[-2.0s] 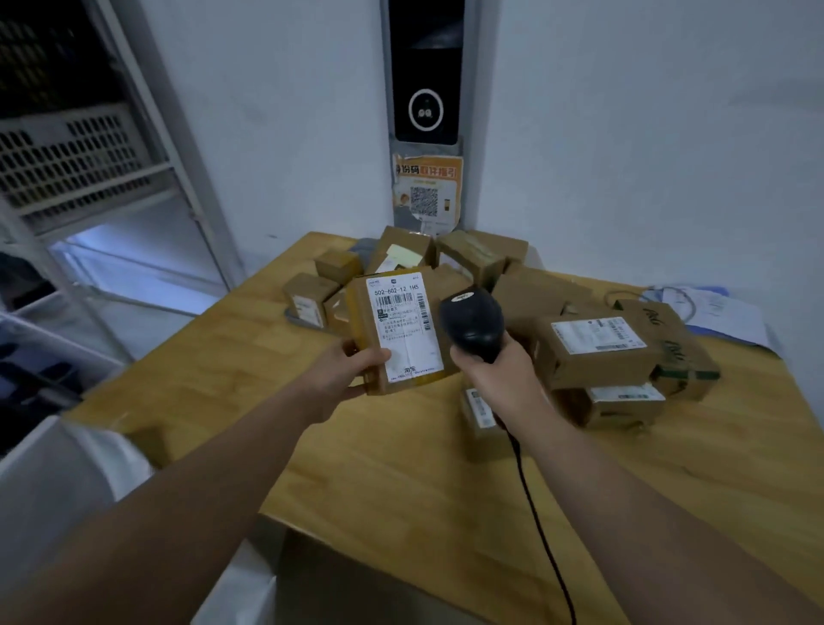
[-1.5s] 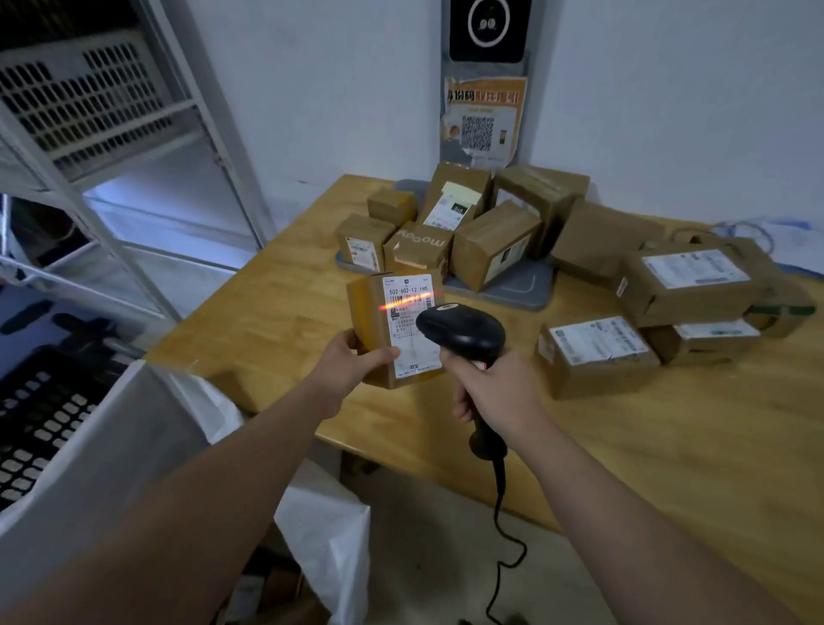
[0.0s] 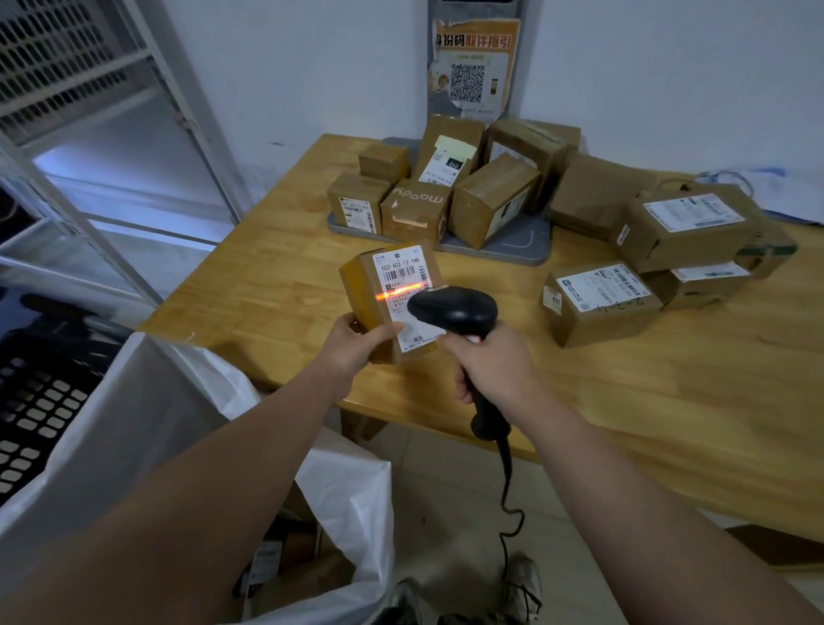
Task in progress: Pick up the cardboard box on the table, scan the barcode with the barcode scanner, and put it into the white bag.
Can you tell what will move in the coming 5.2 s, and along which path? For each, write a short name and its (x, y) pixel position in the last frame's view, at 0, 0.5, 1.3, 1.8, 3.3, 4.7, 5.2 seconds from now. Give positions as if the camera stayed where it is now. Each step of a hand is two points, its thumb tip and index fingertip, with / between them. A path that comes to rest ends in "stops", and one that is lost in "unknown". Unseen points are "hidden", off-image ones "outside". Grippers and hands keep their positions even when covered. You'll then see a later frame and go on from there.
black barcode scanner: (460, 317) (478, 297) (462, 337) (440, 339) (328, 384) (595, 221) (559, 171)
cardboard box with yellow-taped side: (393, 300) (387, 306) (395, 325) (374, 328) (206, 478) hidden hidden
left hand: (402, 321)/(372, 313) (395, 340)/(352, 311) (409, 343)/(384, 340) (385, 349)/(350, 341) (232, 469)/(181, 450) (488, 258)/(461, 244) (499, 195)/(471, 174)
right hand: (441, 337)/(448, 368) (459, 322)/(464, 339) (446, 357)/(450, 377) (414, 367)/(420, 372) (328, 420)/(332, 402) (577, 233)/(580, 251) (542, 180)/(545, 190)

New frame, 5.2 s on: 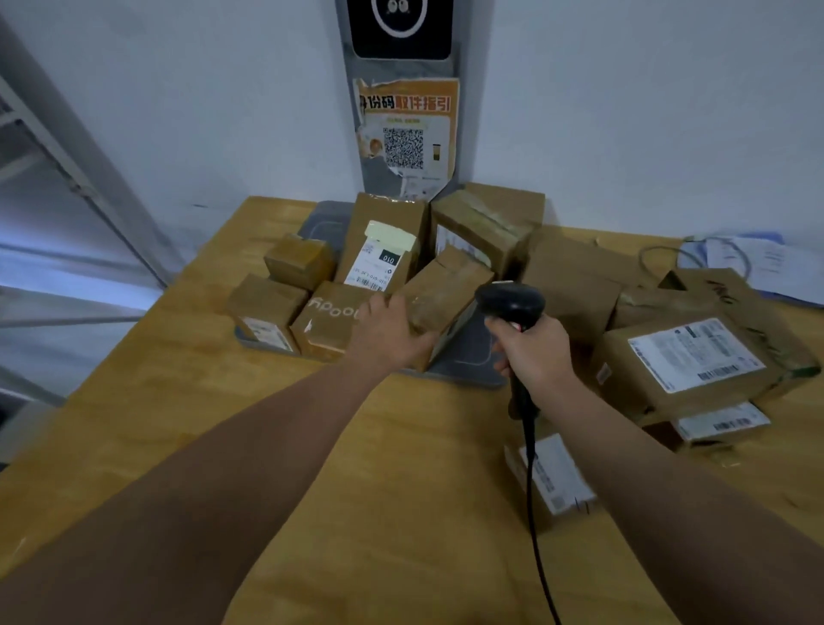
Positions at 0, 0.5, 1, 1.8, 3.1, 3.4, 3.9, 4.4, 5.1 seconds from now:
black barcode scanner: (512, 308) (519, 295) (535, 372) (459, 469) (406, 485) (410, 495) (270, 594) outside outside
long cardboard box with 010 label: (442, 299) (445, 307) (436, 336) (363, 426) (335, 421) (332, 428) (123, 571) outside outside
left hand: (436, 330)/(400, 294) (450, 326)/(424, 269) (406, 367)/(395, 351) (344, 469)/(310, 442) (323, 467)/(294, 442) (322, 476)/(293, 450) outside outside outside
right hand: (490, 321)/(495, 331) (496, 304)/(501, 310) (492, 388)/(482, 368) (430, 495)/(450, 528) (383, 508)/(397, 532) (386, 521)/(399, 562) outside outside outside

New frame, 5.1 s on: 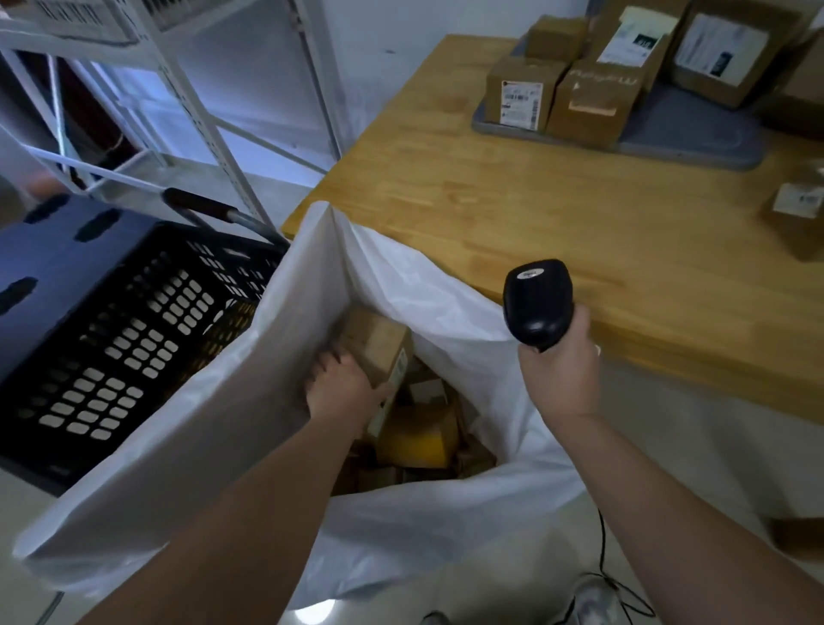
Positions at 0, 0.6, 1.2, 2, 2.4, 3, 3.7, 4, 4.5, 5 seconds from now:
black barcode scanner: (538, 304) (583, 284) outside (726, 54) (713, 77) (782, 54) (816, 47) (821, 34) (770, 54) (750, 38)
cardboard box printed moody: (595, 103) (595, 103) (595, 103) (601, 94) (603, 111) (671, 84) (654, 73) (698, 74) (631, 125) (613, 138)
left hand: (391, 381)/(335, 341) (467, 312)/(440, 282) (686, 161)/(631, 141) (651, 81)/(598, 55) (652, 104)/(620, 62) (658, 49)/(669, 54) (675, 45)/(632, 62) (731, 54)/(665, 87) (658, 83)/(623, 87) (638, 96)/(607, 113)
right hand: (530, 340)/(546, 316) (577, 320)/(596, 288) outside (711, 73)/(722, 61) (693, 94)/(701, 88) (740, 63)/(727, 73) (772, 46)/(771, 65) (765, 45)/(755, 53) (740, 65)/(741, 78) (727, 56)/(732, 82)

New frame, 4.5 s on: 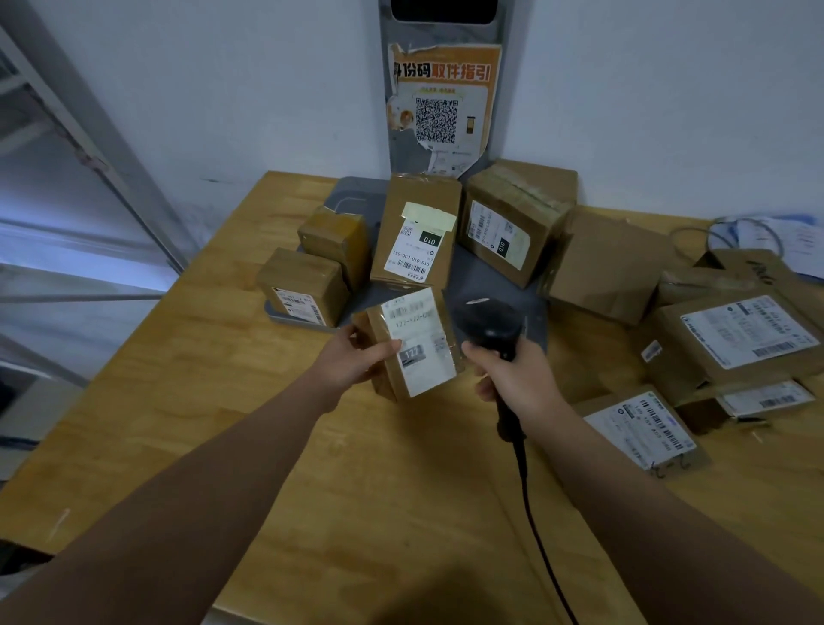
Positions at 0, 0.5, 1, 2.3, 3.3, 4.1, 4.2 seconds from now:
black barcode scanner: (492, 330) (461, 330) (459, 310) outside outside (476, 444) (492, 400)
cardboard box printed moody: (409, 341) (398, 349) (402, 346) outside outside hidden hidden
left hand: (402, 341)/(383, 322) (392, 343)/(376, 341) (393, 342)/(377, 338) outside outside (340, 496)/(313, 439) (355, 461)/(325, 410)
right hand: (465, 343)/(473, 349) (443, 348)/(451, 377) (444, 335)/(456, 364) outside outside (471, 480)/(486, 501) (491, 438)/(507, 453)

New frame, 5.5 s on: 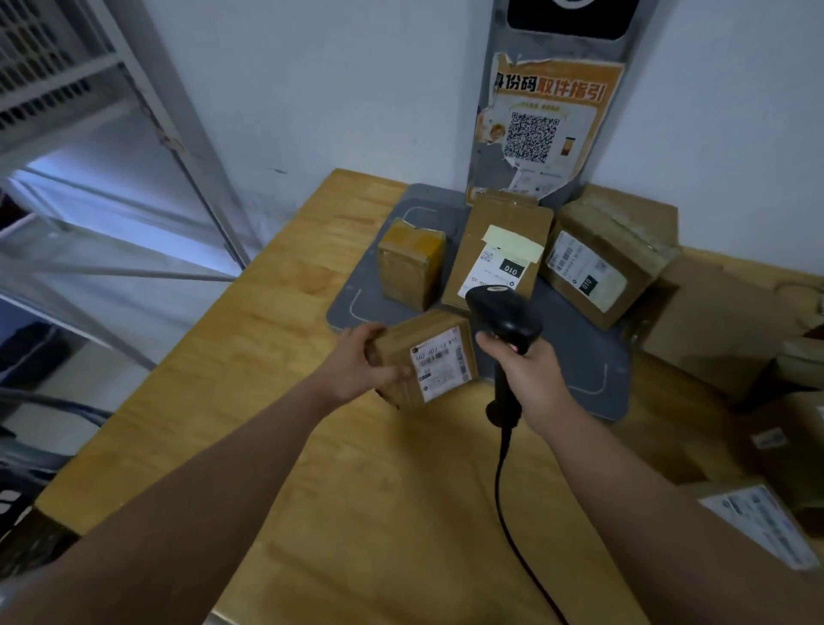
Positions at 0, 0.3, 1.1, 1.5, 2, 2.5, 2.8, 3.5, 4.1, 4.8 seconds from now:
black barcode scanner: (506, 320) (577, 376) (585, 485) (585, 482) (572, 508) outside outside outside (477, 603) (582, 337)
small cardboard box with white label: (424, 358) (478, 387) (469, 425) (468, 424) (451, 442) outside outside outside hidden hidden
left hand: (413, 370)/(387, 328) (473, 388)/(441, 366) (452, 432)/(417, 402) (453, 432)/(414, 401) (435, 455)/(393, 422) outside/(150, 605) outside outside outside/(289, 562) (448, 377)/(427, 341)
right hand: (478, 334)/(482, 332) (536, 387)/(541, 384) (562, 509)/(576, 543) (564, 508)/(577, 535) (545, 534)/(558, 558) outside outside outside outside (556, 361)/(561, 373)

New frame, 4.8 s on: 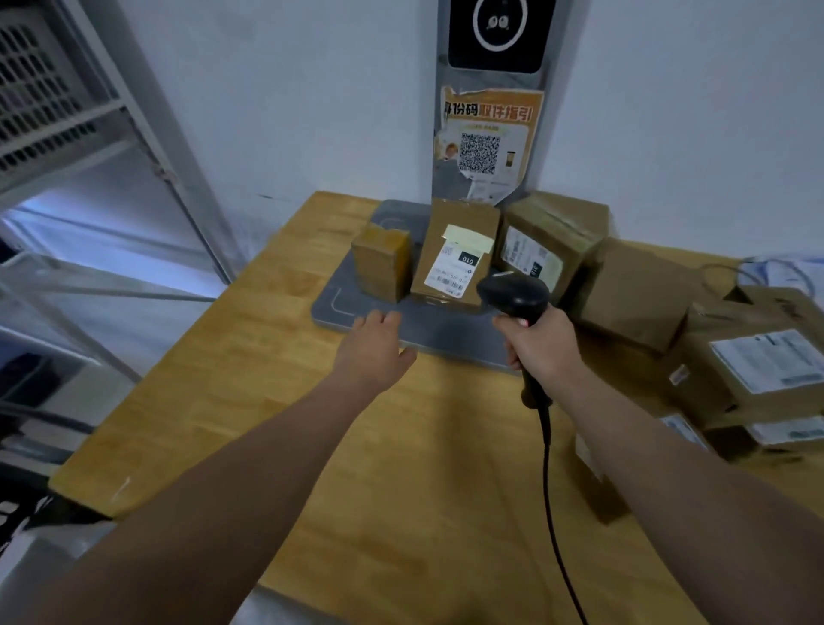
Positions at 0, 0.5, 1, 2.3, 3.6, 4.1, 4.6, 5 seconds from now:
black barcode scanner: (516, 298) (472, 258) (474, 274) (604, 302) (552, 370) (543, 374) (481, 436) outside
small yellow-taped box: (382, 262) (389, 258) (381, 272) (514, 365) (446, 353) (441, 354) (364, 409) (200, 583)
left hand: (413, 343)/(396, 316) (407, 256)/(380, 214) (396, 282)/(368, 244) (512, 364)/(492, 355) (453, 381)/(414, 355) (447, 381)/(407, 355) (375, 447)/(325, 421) outside/(126, 602)
right hand: (498, 318)/(503, 330) (456, 271)/(465, 275) (452, 280)/(452, 293) (556, 327)/(559, 309) (533, 391)/(546, 416) (525, 396)/(537, 416) (455, 478)/(463, 483) outside

